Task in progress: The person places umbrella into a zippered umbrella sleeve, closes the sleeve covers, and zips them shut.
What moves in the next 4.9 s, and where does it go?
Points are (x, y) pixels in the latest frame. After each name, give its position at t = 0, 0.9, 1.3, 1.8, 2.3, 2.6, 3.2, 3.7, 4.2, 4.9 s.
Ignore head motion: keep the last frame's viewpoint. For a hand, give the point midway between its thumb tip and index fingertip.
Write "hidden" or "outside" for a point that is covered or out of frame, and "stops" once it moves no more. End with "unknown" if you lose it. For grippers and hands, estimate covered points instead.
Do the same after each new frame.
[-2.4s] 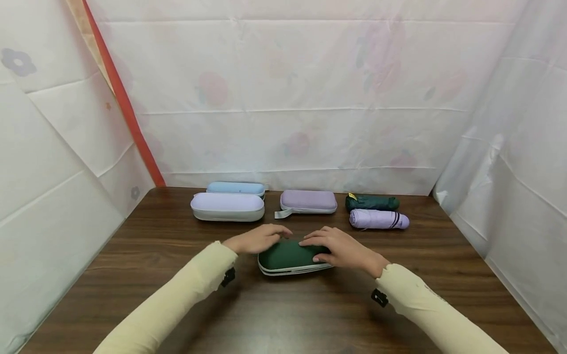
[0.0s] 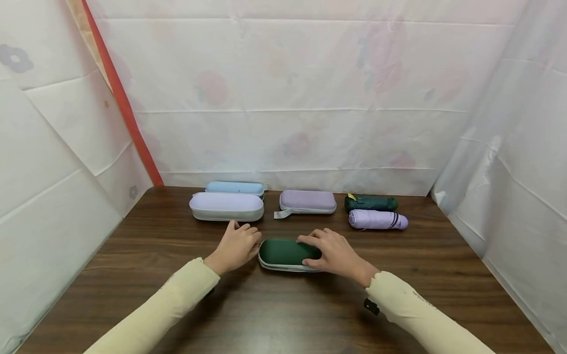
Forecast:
dark green zippered case: (299, 256) (306, 257) (305, 258) (302, 262) (294, 266) (292, 268) (293, 270) (298, 267) (300, 266) (303, 263)
left hand: (248, 246) (266, 253) (266, 253) (266, 252) (266, 256) (265, 258) (263, 261) (253, 265) (248, 268) (249, 263)
right hand: (293, 252) (296, 246) (291, 250) (292, 252) (288, 260) (286, 261) (291, 261) (298, 260) (303, 260) (306, 258)

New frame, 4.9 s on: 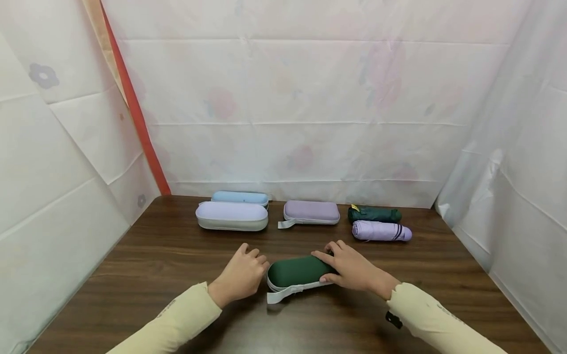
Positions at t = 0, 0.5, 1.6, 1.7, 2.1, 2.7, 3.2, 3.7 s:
dark green zippered case: (307, 272) (308, 271) (309, 267) (309, 267) (310, 268) (311, 267) (312, 253) (313, 232)
left hand: (253, 271) (252, 271) (264, 285) (267, 287) (271, 290) (271, 269) (274, 253) (276, 233)
right hand: (309, 267) (311, 268) (310, 265) (310, 265) (310, 266) (335, 269) (334, 253) (331, 232)

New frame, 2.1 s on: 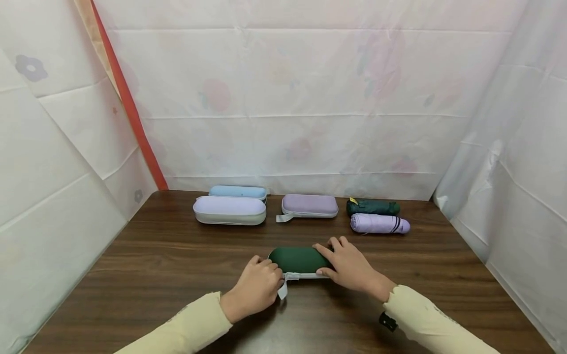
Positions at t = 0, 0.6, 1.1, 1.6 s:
dark green zippered case: (308, 263) (309, 262) (311, 247) (311, 226)
left hand: (270, 284) (270, 264) (272, 247) (274, 227)
right hand: (308, 260) (333, 263) (332, 247) (329, 226)

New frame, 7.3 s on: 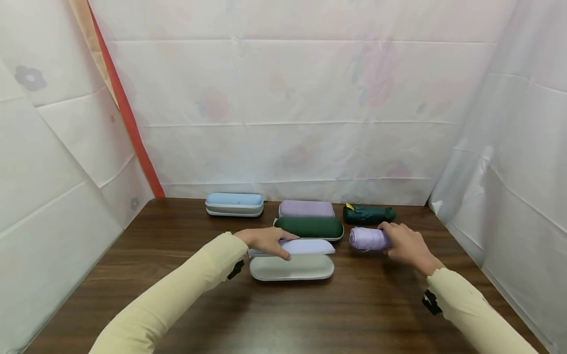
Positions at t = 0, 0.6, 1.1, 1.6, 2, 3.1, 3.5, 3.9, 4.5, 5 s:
pale lavender oval zippered case: (291, 261) (290, 262) (294, 262) (298, 262) (302, 263) (304, 265) (304, 265) (304, 265) (305, 269) (306, 271)
folded purple umbrella: (380, 240) (371, 257) (352, 260) (343, 260) (331, 265) (309, 271) (309, 272) (309, 276) (309, 276) hidden
left hand: (289, 249) (286, 246) (290, 247) (294, 246) (299, 246) (301, 250) (300, 250) (301, 252) (301, 263) (289, 270)
right hand: (376, 241) (366, 258) (347, 261) (340, 259) (327, 265) (302, 274) (307, 269) (334, 253) (319, 258) (319, 267)

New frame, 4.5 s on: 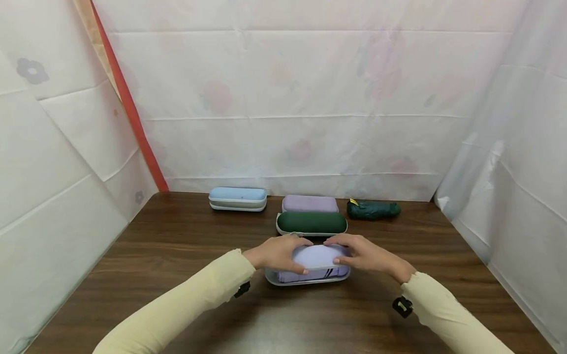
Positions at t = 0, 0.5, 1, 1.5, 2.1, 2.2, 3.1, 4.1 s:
left hand: (304, 259) (291, 265) (292, 268) (293, 269) (292, 270) (290, 269) (286, 271) (285, 271)
right hand: (322, 254) (322, 263) (322, 264) (324, 248) (321, 251) (320, 254) (324, 260) (334, 259)

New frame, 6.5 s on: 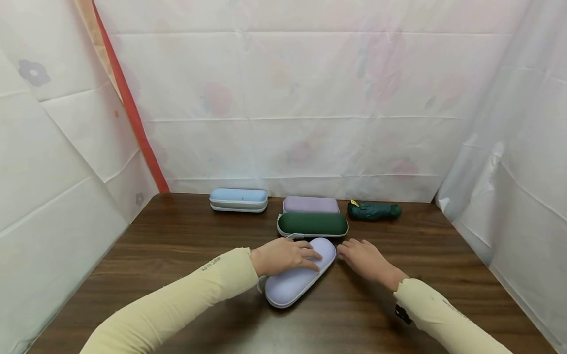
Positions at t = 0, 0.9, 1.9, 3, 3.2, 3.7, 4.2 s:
pale lavender oval zippered case: (301, 272) (306, 286) (315, 291) (302, 275) stops
left hand: (301, 267) (297, 280) (304, 286) (283, 272) stops
right hand: (333, 259) (319, 260) (326, 286) (337, 279) (338, 282) (338, 288) (329, 297)

